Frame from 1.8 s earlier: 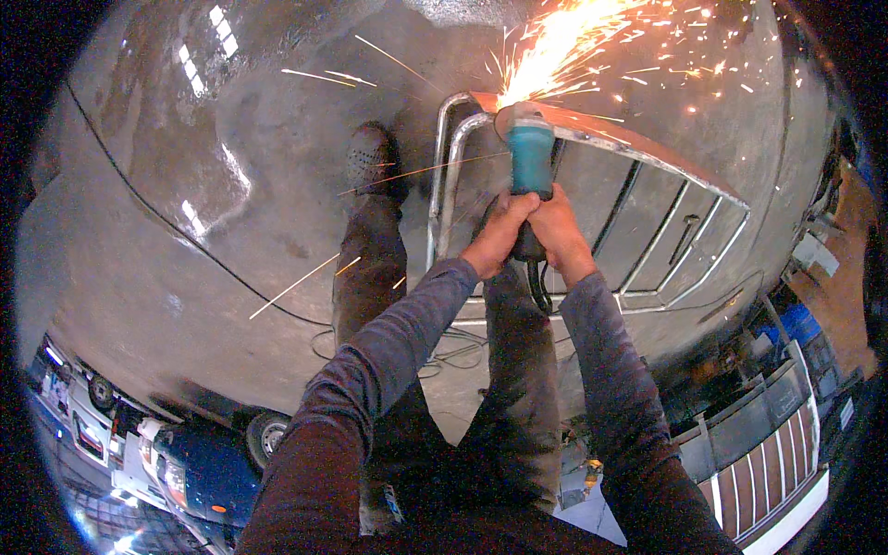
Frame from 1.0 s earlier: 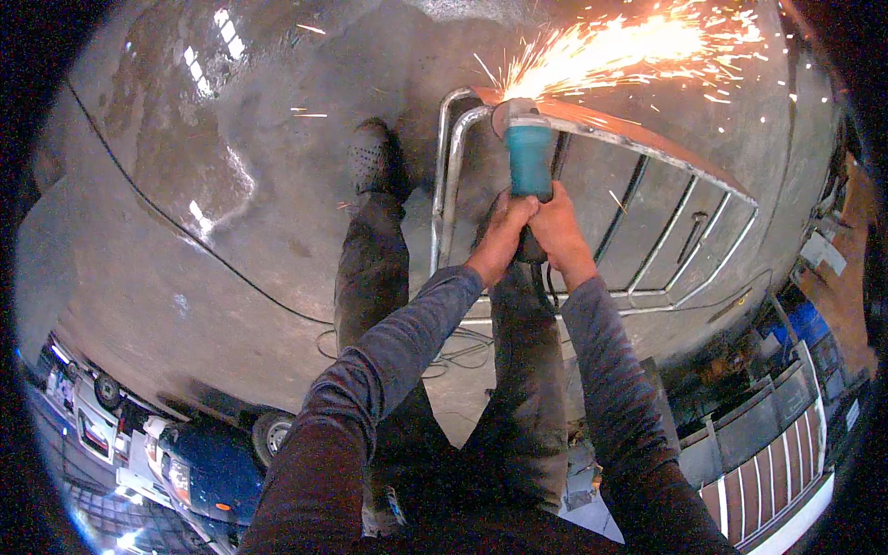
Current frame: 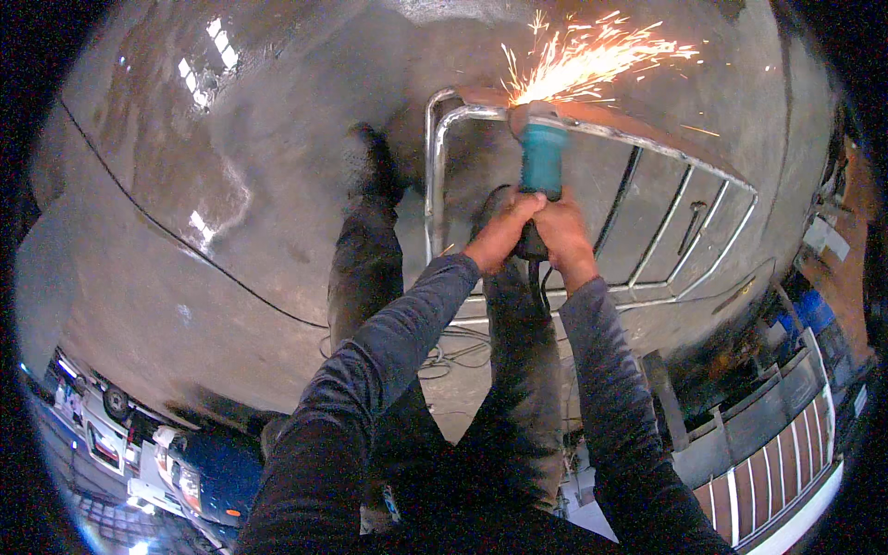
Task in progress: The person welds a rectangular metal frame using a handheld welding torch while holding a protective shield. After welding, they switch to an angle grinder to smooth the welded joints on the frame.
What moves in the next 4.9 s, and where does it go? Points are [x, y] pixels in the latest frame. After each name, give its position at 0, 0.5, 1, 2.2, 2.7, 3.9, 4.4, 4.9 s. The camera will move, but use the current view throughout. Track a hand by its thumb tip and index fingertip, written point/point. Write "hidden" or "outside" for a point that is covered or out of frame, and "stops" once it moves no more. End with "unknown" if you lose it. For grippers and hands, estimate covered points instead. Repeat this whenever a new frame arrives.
teal angle grinder: [540, 169] [542, 162] [545, 159] [522, 150] [542, 161] [539, 172] [534, 171] [543, 163]
left hand: [537, 198]/[544, 201] [541, 191]/[549, 197] [544, 185]/[554, 192] [515, 169]/[538, 180] [538, 189]/[547, 188] [538, 206]/[549, 212] [534, 207]/[540, 205] [544, 184]/[551, 195]
right hand: [530, 195]/[541, 190] [528, 186]/[539, 183] [529, 183]/[537, 182] [513, 174]/[525, 172] [525, 185]/[537, 180] [527, 204]/[546, 196] [523, 204]/[539, 192] [527, 184]/[536, 181]

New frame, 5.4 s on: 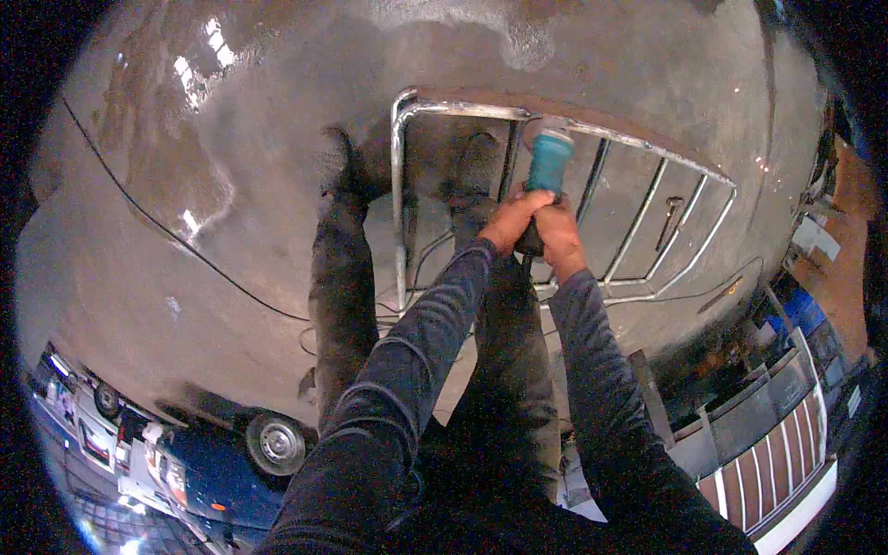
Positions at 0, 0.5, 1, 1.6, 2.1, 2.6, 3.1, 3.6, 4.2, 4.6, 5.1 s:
teal angle grinder: [545, 175] [550, 162] [552, 163] [553, 163] [554, 157] [557, 147] [531, 149] [510, 142] [544, 167] [543, 168] [537, 167]
left hand: [546, 192]/[547, 193] [559, 178]/[556, 177] [558, 177]/[556, 177] [561, 176]/[557, 178] [563, 167]/[561, 170] [569, 152]/[576, 162] [543, 156]/[543, 159] [521, 153]/[523, 156] [551, 186]/[548, 180] [549, 189]/[544, 181] [544, 187]/[539, 178]
right hand: [533, 193]/[537, 188] [545, 185]/[548, 178] [547, 187]/[548, 179] [549, 185]/[550, 181] [553, 177]/[552, 175] [557, 164]/[549, 167] [530, 169]/[530, 168] [507, 165]/[507, 164] [545, 194]/[552, 188] [538, 196]/[548, 188] [533, 194]/[542, 188]

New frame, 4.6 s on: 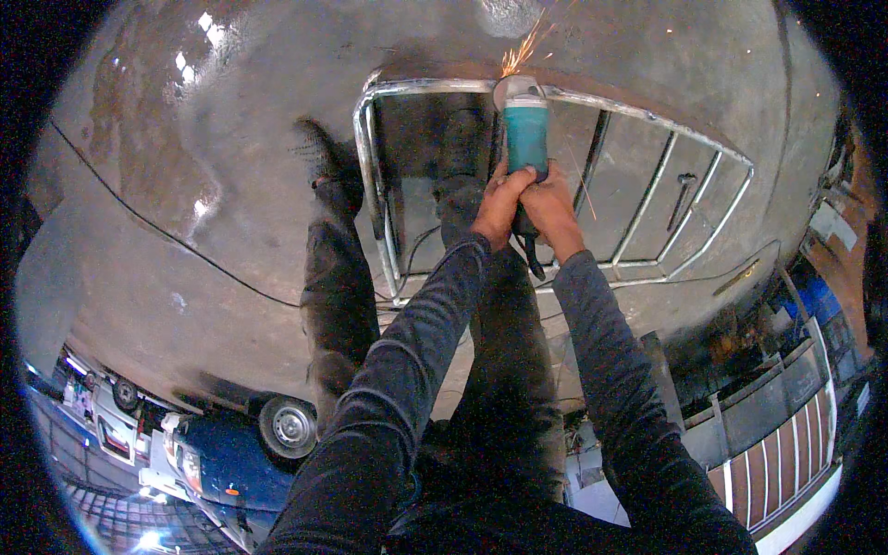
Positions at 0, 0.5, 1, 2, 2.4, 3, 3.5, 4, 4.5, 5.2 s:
teal angle grinder: [526, 146] [517, 145] [532, 139] [527, 139] [527, 142] [535, 145] [519, 151] [566, 149] [562, 144] [704, 332]
left hand: [530, 170]/[528, 160] [524, 168]/[522, 158] [535, 158]/[535, 150] [529, 158]/[528, 152] [529, 163]/[530, 155] [536, 165]/[537, 159] [520, 176]/[519, 163] [570, 170]/[565, 161] [573, 160]/[568, 160] [695, 401]/[681, 323]
right hand: [521, 177]/[534, 168] [514, 176]/[527, 168] [525, 166]/[536, 156] [520, 165]/[532, 158] [522, 169]/[536, 164] [529, 173]/[543, 167] [516, 182]/[531, 170] [559, 175]/[566, 169] [557, 165]/[553, 162] [660, 363]/[670, 338]

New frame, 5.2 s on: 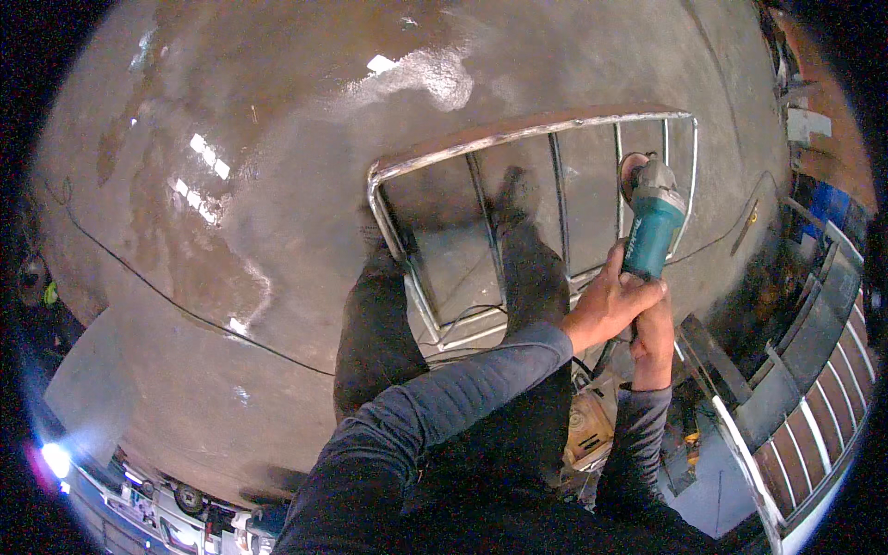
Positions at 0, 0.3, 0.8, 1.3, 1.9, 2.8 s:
teal angle grinder: [648, 244] [630, 200] [609, 179] [520, 184] [516, 180] [547, 157]
left hand: [657, 290]/[628, 247] [652, 230]/[625, 203] [633, 204]/[611, 191] [548, 192]/[535, 190] [541, 192]/[525, 186] [556, 166]/[553, 167]
right hand: [627, 282]/[633, 266] [621, 233]/[619, 221] [613, 214]/[613, 195] [535, 209]/[537, 184] [527, 205]/[530, 183] [548, 179]/[551, 170]

